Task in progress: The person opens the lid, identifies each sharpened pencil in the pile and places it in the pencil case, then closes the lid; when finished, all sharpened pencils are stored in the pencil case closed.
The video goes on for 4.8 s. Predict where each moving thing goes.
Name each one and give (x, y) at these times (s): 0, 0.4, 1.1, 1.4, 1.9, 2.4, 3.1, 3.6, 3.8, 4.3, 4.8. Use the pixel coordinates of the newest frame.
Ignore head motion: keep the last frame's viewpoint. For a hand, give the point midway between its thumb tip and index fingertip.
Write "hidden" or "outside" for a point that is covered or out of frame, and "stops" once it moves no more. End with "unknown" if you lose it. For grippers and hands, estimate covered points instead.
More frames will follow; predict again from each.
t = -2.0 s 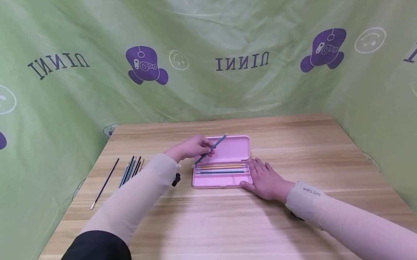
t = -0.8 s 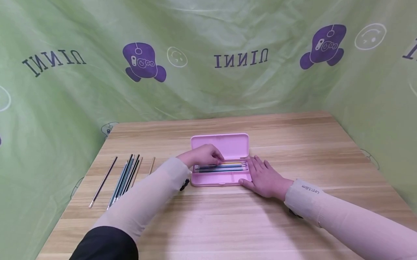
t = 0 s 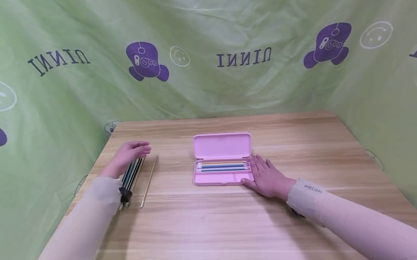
teal pencil: (121, 183) (121, 183) (121, 183) (120, 183) (118, 182) (134, 163) (170, 143) (194, 141) (204, 142) (218, 150) (221, 159)
left hand: (147, 146) (124, 158) (121, 173) (121, 176) (121, 172) (134, 157) (171, 136) (196, 136) (207, 139) (222, 147) (227, 158)

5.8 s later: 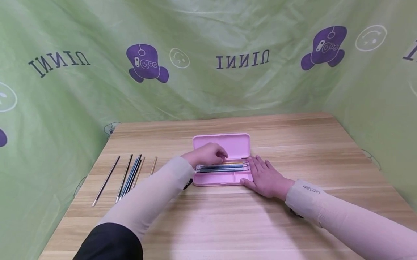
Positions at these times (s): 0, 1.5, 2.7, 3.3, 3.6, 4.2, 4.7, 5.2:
teal pencil: hidden (129, 180) (130, 181) (129, 173) (134, 163) (159, 140) (184, 132) (211, 144)
left hand: (225, 160) (128, 160) (132, 171) (130, 165) (134, 154) (162, 133) (189, 125) (216, 142)

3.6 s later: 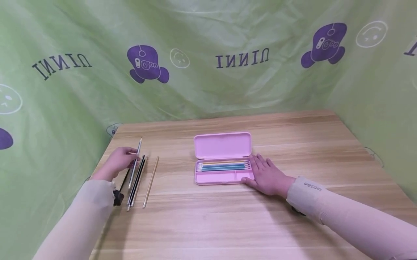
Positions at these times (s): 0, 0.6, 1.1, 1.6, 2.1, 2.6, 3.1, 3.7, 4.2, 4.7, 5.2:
teal pencil: (136, 163) (160, 140) (185, 132) (212, 144) (222, 157) (222, 162) (224, 165) (224, 165) (224, 165) hidden hidden
left hand: (136, 154) (163, 133) (190, 124) (217, 141) (227, 156) (228, 160) (210, 154) (147, 143) (185, 142) (200, 149) unknown

